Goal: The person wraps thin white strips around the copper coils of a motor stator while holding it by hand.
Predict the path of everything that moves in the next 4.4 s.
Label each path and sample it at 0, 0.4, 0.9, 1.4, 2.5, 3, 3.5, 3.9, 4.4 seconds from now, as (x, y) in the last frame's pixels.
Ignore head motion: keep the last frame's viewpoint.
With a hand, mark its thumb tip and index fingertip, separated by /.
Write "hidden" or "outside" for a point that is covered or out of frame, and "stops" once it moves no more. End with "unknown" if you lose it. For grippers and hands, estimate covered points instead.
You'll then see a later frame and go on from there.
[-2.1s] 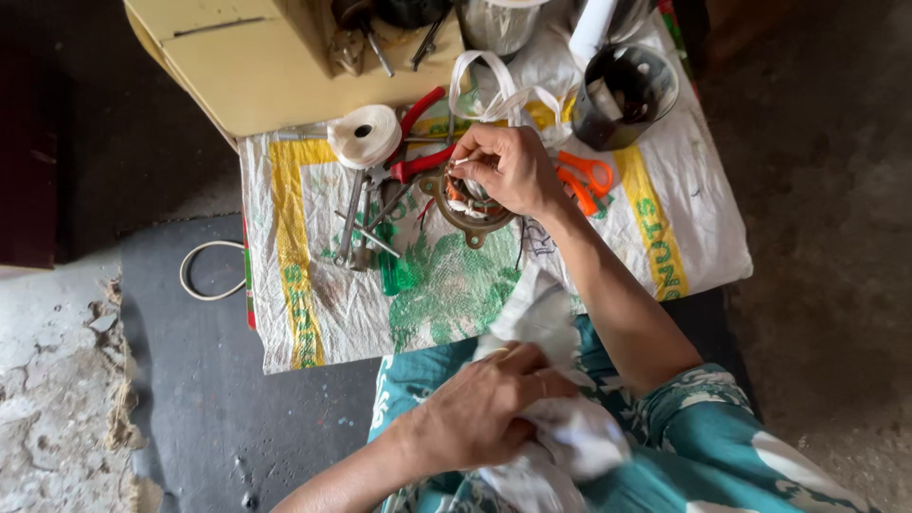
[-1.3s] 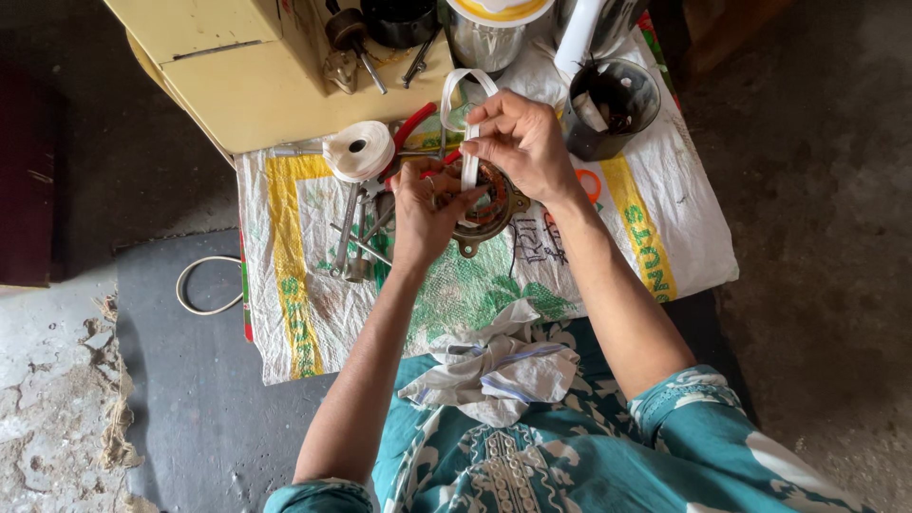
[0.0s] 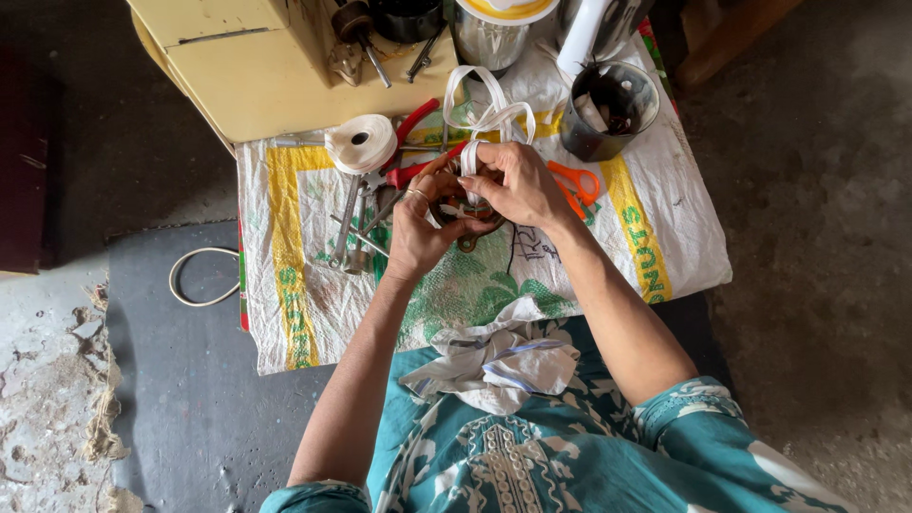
left hand: (479, 224)/(459, 179) (475, 204)/(472, 195) (475, 204)/(468, 202) (472, 199)/(466, 201) (469, 224)/(462, 204) (476, 229)/(474, 209) (478, 226)/(471, 214) (480, 227)/(473, 215) (480, 233)/(472, 207)
right hand: (464, 184)/(466, 177) (467, 174)/(470, 177) (476, 216)/(482, 187) (473, 209)/(482, 197) (472, 191)/(478, 184) (466, 182)/(481, 180) (463, 181)/(486, 180) (464, 178)/(487, 180) (465, 182)/(498, 183)

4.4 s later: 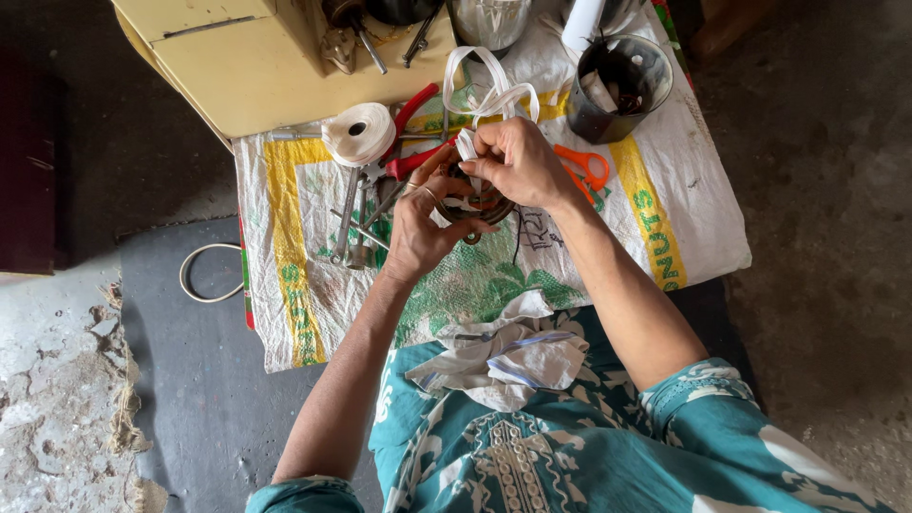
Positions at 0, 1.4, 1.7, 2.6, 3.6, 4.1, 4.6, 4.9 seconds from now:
left hand: (478, 223)/(469, 196) (463, 211)/(461, 196) (468, 208)/(469, 179) (462, 209)/(471, 196) (462, 206)/(470, 198) (463, 202)/(470, 193) (472, 203)/(465, 187) (465, 200)/(468, 185)
right hand: (462, 169)/(495, 169) (464, 186)/(491, 182) (463, 190)/(479, 186) (461, 186)/(476, 182) stops

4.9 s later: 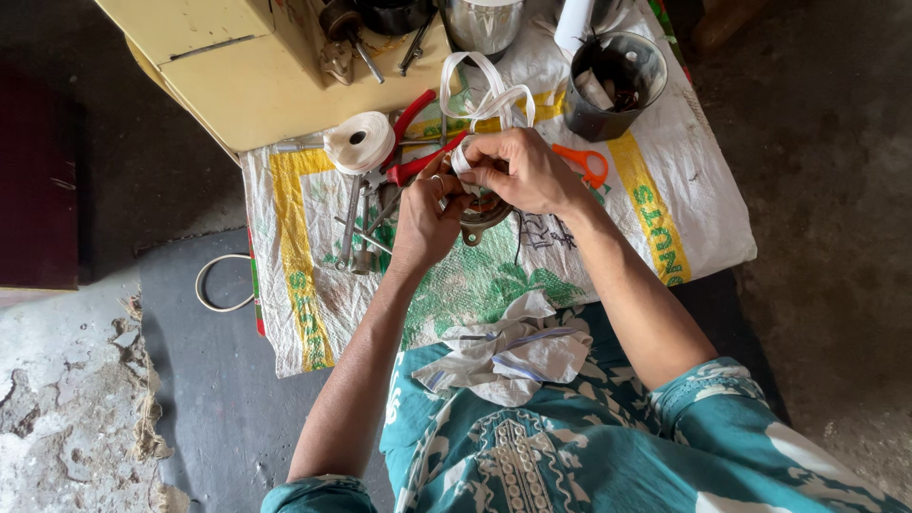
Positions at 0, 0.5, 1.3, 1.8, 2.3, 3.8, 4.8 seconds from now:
thin white strip: (483, 111) (480, 110) (485, 110) (486, 112) (492, 115) (494, 123) (505, 124)
left hand: (463, 200)/(466, 185) (461, 199)/(463, 183) (462, 206)/(468, 188) (456, 210)/(476, 195) (465, 224)/(476, 195) (470, 218)/(475, 195) (488, 211)/(483, 195)
right hand: (461, 183)/(473, 175) (475, 201)/(483, 184) (496, 192)/(483, 186) (474, 209)/(472, 189) (487, 214)/(489, 209) (487, 228)/(498, 224) (495, 235)/(504, 227)

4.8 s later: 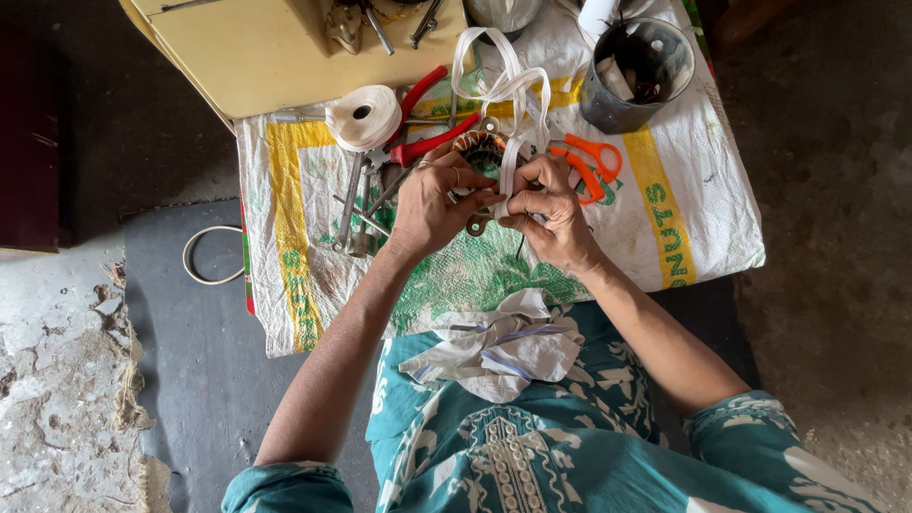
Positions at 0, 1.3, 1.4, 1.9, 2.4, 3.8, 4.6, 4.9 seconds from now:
thin white strip: (516, 110) (517, 105) (516, 106) (548, 159) (513, 125) (533, 232) (517, 250) (516, 252)
left hand: (492, 201)/(488, 183) (486, 201)/(474, 191) (485, 199)/(472, 189) (477, 196)/(467, 184) (473, 195)/(464, 184) stops
right hand: (498, 226)/(507, 218) (525, 120)/(540, 104) (521, 116)/(535, 105) (590, 216)/(589, 210) (537, 125)/(532, 130) (533, 216)/(518, 209) (525, 218)/(514, 218) (516, 223)/(518, 228)

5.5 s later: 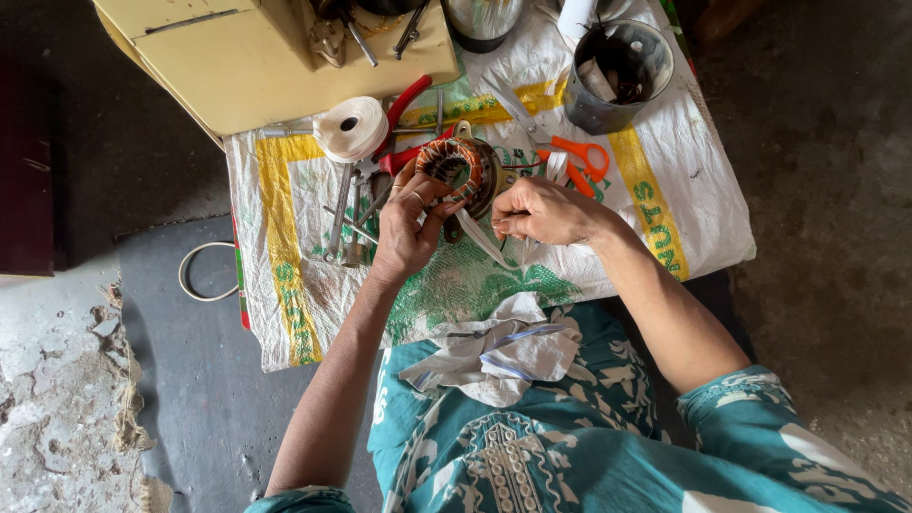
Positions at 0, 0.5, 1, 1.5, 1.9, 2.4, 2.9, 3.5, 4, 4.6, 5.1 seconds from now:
thin white strip: (504, 259) (509, 259) (503, 258) (498, 254) (487, 243) (494, 250) (492, 248) (483, 244) (483, 243) (538, 239) (519, 239)
left hand: (454, 206)/(447, 192) (455, 206)/(448, 192) (452, 206)/(448, 190) (454, 206)/(449, 190) (454, 205)/(449, 189) (455, 206)/(449, 189) (456, 205)/(452, 187) (469, 207)/(450, 189) stops
right hand: (501, 232)/(509, 238) (498, 222)/(506, 231) (495, 209)/(508, 219) (488, 206)/(504, 215) (483, 219)/(501, 232) (480, 222)/(495, 230) (476, 214)/(487, 222) (504, 229)/(491, 216) (491, 205)/(496, 203) (503, 204)/(466, 191) (485, 176)/(461, 174)

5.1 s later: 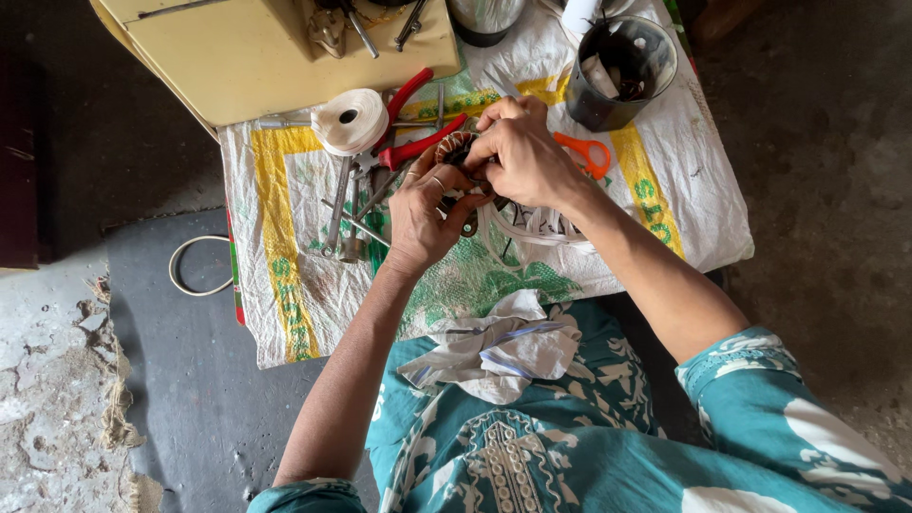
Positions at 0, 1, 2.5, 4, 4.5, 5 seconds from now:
thin white strip: (526, 237) (519, 239) (530, 233) (523, 233) (520, 239) (478, 135)
right hand: (493, 172)/(469, 169) (487, 162)/(481, 170) (496, 168)/(466, 169) (512, 170)/(489, 179) (467, 152)/(471, 154) (477, 33)/(481, 38)

